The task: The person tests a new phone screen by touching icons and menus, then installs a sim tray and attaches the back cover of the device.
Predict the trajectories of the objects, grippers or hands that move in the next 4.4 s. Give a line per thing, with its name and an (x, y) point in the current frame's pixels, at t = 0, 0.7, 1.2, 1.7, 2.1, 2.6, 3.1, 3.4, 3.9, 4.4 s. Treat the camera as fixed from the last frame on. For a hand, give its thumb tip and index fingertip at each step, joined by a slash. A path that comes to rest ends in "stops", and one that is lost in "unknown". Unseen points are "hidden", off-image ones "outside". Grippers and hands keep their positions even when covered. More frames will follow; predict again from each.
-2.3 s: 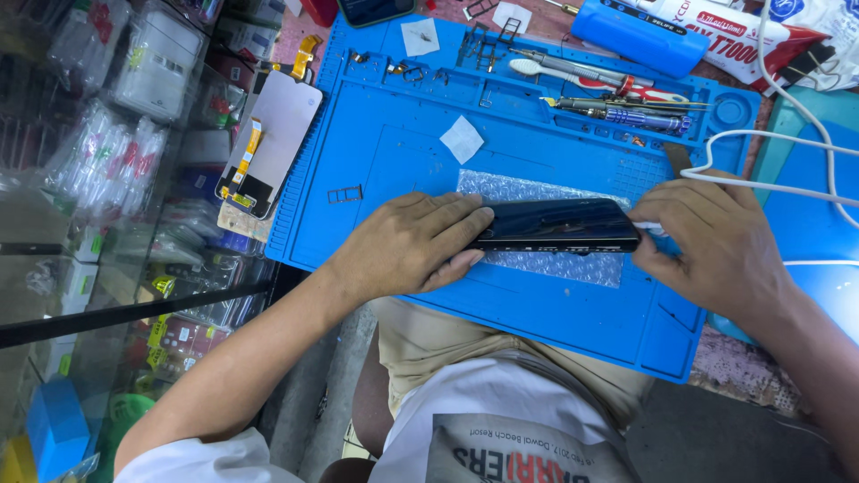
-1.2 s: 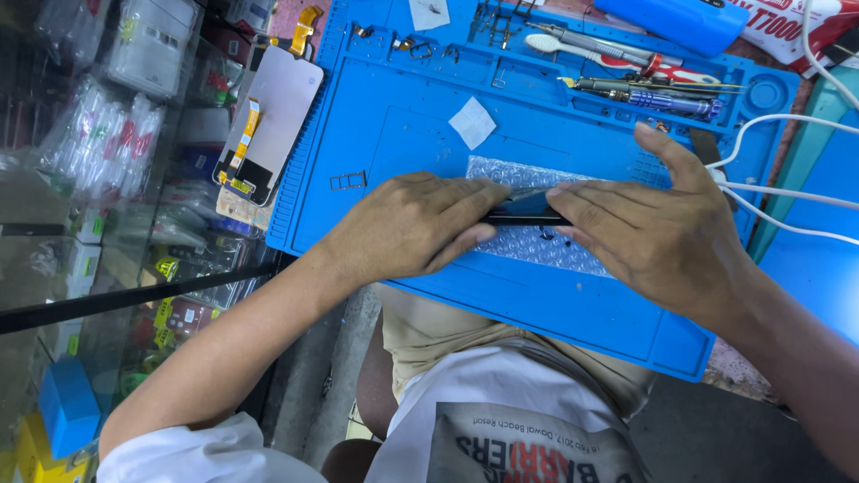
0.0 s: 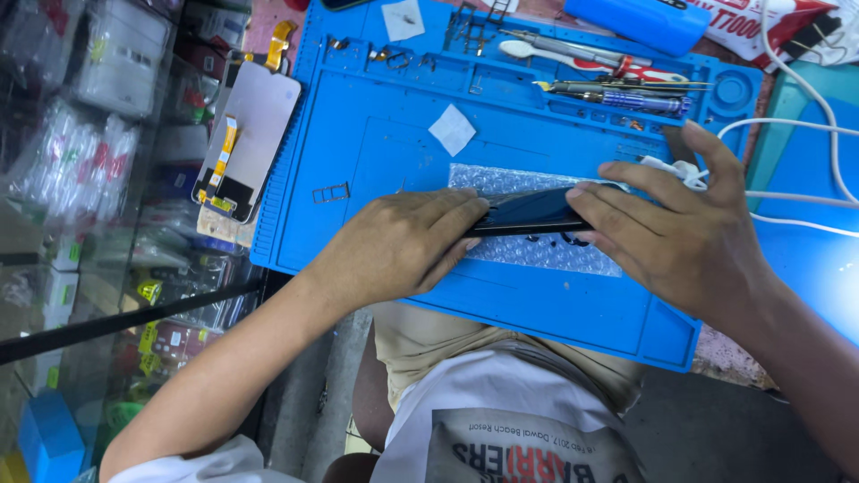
black smartphone: (530, 213) (575, 241) (542, 236) (513, 266) (510, 262) (522, 257) (543, 267) (547, 269) (567, 270) (574, 277)
left hand: (475, 244)/(480, 204) (522, 260)/(560, 230) (484, 252)/(491, 212) (496, 291)/(504, 250) (487, 286)/(489, 251) (494, 287)/(502, 246) (531, 294)/(529, 264) (526, 292)/(528, 264) (555, 291)/(557, 254) (545, 288)/(554, 253)
right hand: (588, 234)/(579, 202) (610, 241)/(596, 202) (588, 262)/(587, 227) (529, 290)/(526, 250) (533, 292)/(528, 246) (547, 286)/(542, 251) (557, 293)/(553, 254) (561, 300)/(559, 252) (572, 300)/(572, 258) (620, 335)/(620, 270)

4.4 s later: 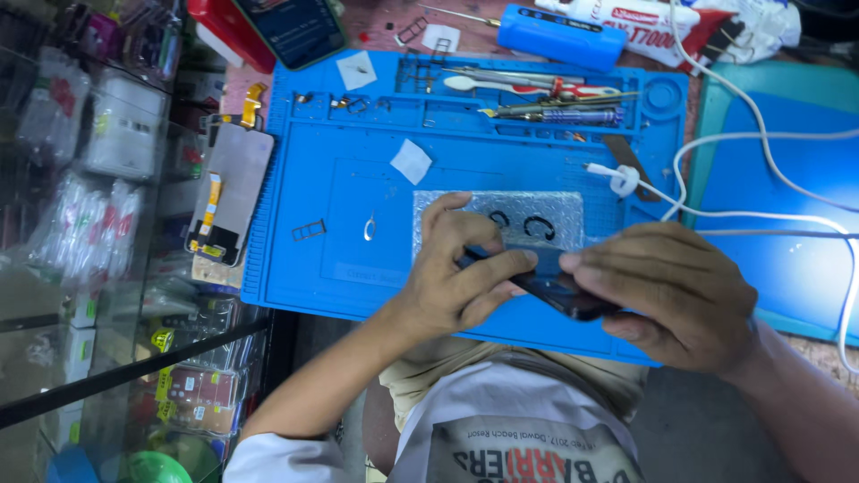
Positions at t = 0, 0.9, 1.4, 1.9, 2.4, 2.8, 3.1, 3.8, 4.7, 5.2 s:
black smartphone: (544, 279) (488, 256) (481, 253) (486, 253) (483, 250) (446, 273) (484, 260) (494, 274) (537, 257) (555, 294)
left hand: (523, 292)/(525, 259) (497, 367)/(504, 307) (512, 358)/(498, 311) (507, 351)/(507, 307) (518, 363)/(504, 308) (459, 317)/(434, 276) (464, 282)/(468, 246) (491, 307)/(479, 267) (519, 293)/(520, 259) (528, 297)/(535, 276)
right hand: (588, 328)/(580, 267) (498, 361)/(493, 319) (505, 370)/(492, 316) (487, 386)/(485, 306) (469, 407)/(464, 308) (486, 269)/(448, 236) (534, 290)/(504, 246) (512, 300)/(504, 249) (585, 298)/(576, 250) (588, 348)/(577, 289)

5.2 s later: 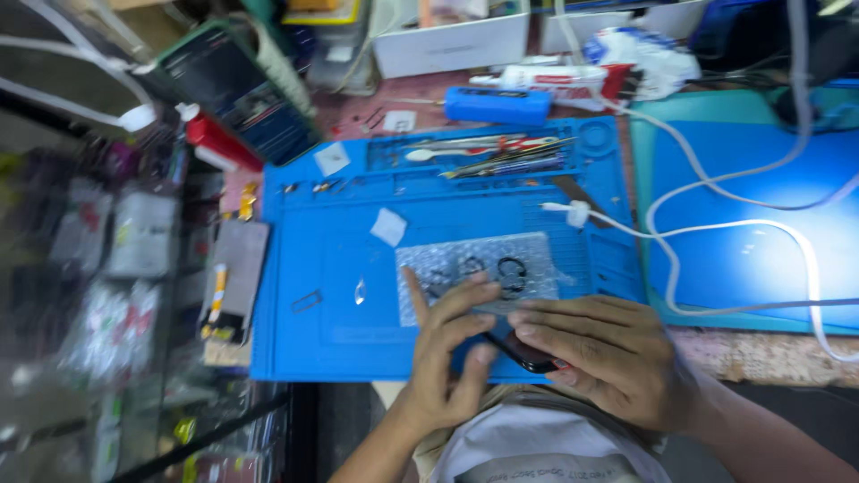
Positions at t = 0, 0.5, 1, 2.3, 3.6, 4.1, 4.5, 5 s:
black smartphone: (510, 335) (463, 347) (472, 316) (480, 293) (532, 280) (561, 291) (565, 290) (556, 291)
black SIM tray: (307, 302) (307, 302) (307, 302) (307, 302) (423, 273) (472, 244) (461, 252) (479, 260)
left hand: (489, 341)/(492, 320) (420, 373)/(430, 356) (444, 363)/(436, 332) (418, 332)/(401, 291) (409, 277)/(410, 266) (452, 265)/(459, 241) (444, 272)/(448, 247) (460, 258)/(462, 246)
right hand: (545, 382)/(525, 329) (494, 344)/(462, 308) (509, 340)/(470, 297) (547, 309)/(526, 276) (535, 276)/(523, 237) (566, 287)/(550, 233) (574, 284)/(552, 233) (561, 291)/(547, 229)

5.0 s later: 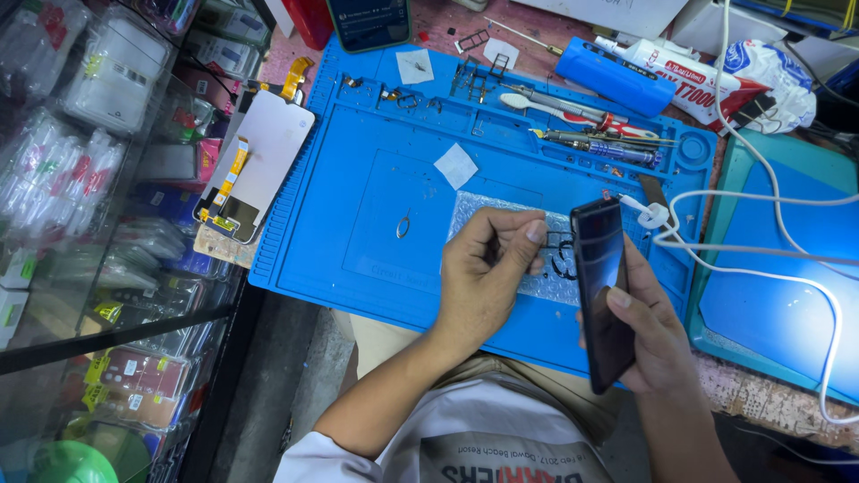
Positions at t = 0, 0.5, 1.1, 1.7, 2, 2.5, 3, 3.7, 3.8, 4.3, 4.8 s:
black smartphone: (603, 293) (593, 291) (593, 304) (592, 309) (586, 277) (572, 269) (590, 270) (580, 272) (555, 277) (519, 207) (535, 191)
white charging cable: (701, 260) (701, 260) (701, 260) (701, 260) (701, 260) (701, 260) (701, 260) (701, 260) (701, 260) (759, 308) (709, 332)
left hand: (538, 232)/(538, 220) (529, 239)/(514, 234) (549, 261)/(560, 213) (544, 250)/(566, 192) (556, 222)/(580, 184) (540, 216)/(585, 194) (552, 212)/(606, 212) (538, 239)/(598, 245) (516, 246)/(584, 248) (443, 183)/(537, 152) (464, 173)/(546, 140)
right hand: (615, 295)/(608, 229) (598, 298)/(615, 235) (603, 307)/(604, 242) (611, 296)/(576, 248) (621, 285)/(601, 226) (588, 288)/(615, 219) (614, 300)/(630, 228) (626, 311)/(617, 247) (619, 291)/(617, 243) (654, 243)/(661, 240) (596, 291)/(598, 281)

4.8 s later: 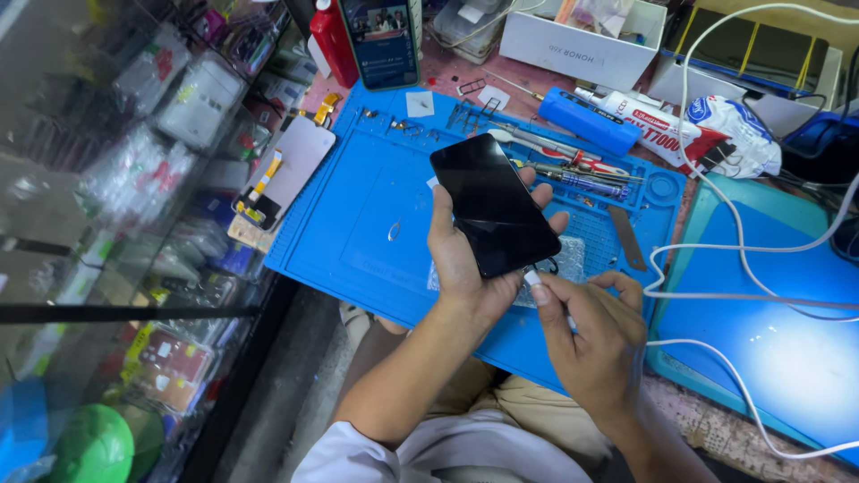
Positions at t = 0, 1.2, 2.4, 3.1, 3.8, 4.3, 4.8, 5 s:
black smartphone: (494, 205) (478, 214) (484, 221) (491, 239) (487, 236) (508, 239) stops
white charging cable: (658, 342) (533, 380) (536, 377) (498, 346) stops
left hand: (432, 187)/(504, 163) (429, 218)/(505, 227) (436, 218)/(519, 233) (445, 231)/(524, 243) (441, 230)/(523, 242) (451, 231)/(528, 255) (451, 228)/(528, 249) (450, 226)/(526, 247)
right hand: (534, 288)/(538, 280) (533, 312)/(543, 299) (550, 314)/(557, 301) (539, 320)/(543, 317) (531, 324)/(536, 310) (537, 326)/(544, 323) (529, 324)/(537, 312) (528, 322)/(534, 314)

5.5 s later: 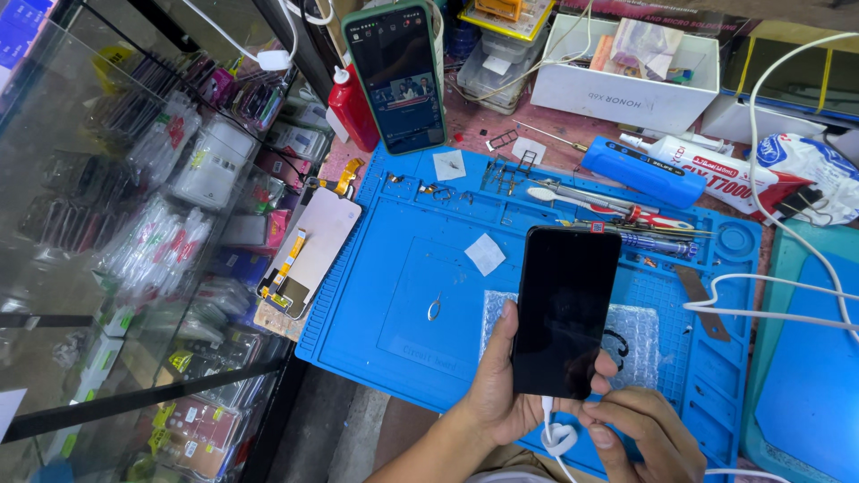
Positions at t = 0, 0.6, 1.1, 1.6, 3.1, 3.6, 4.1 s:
black smartphone: (566, 313) (567, 316) (568, 318) (558, 316) (558, 330) stops
left hand: (498, 301)/(593, 321) (500, 305)/(592, 332) (502, 307)/(594, 340) (497, 305)/(591, 340) (499, 315)/(591, 340) (503, 311)/(594, 334) (500, 314)/(593, 346)
right hand: (590, 416)/(597, 407) (589, 417)/(596, 408) (584, 421)/(589, 406) (573, 421)/(579, 402) (570, 434)/(580, 415) stops

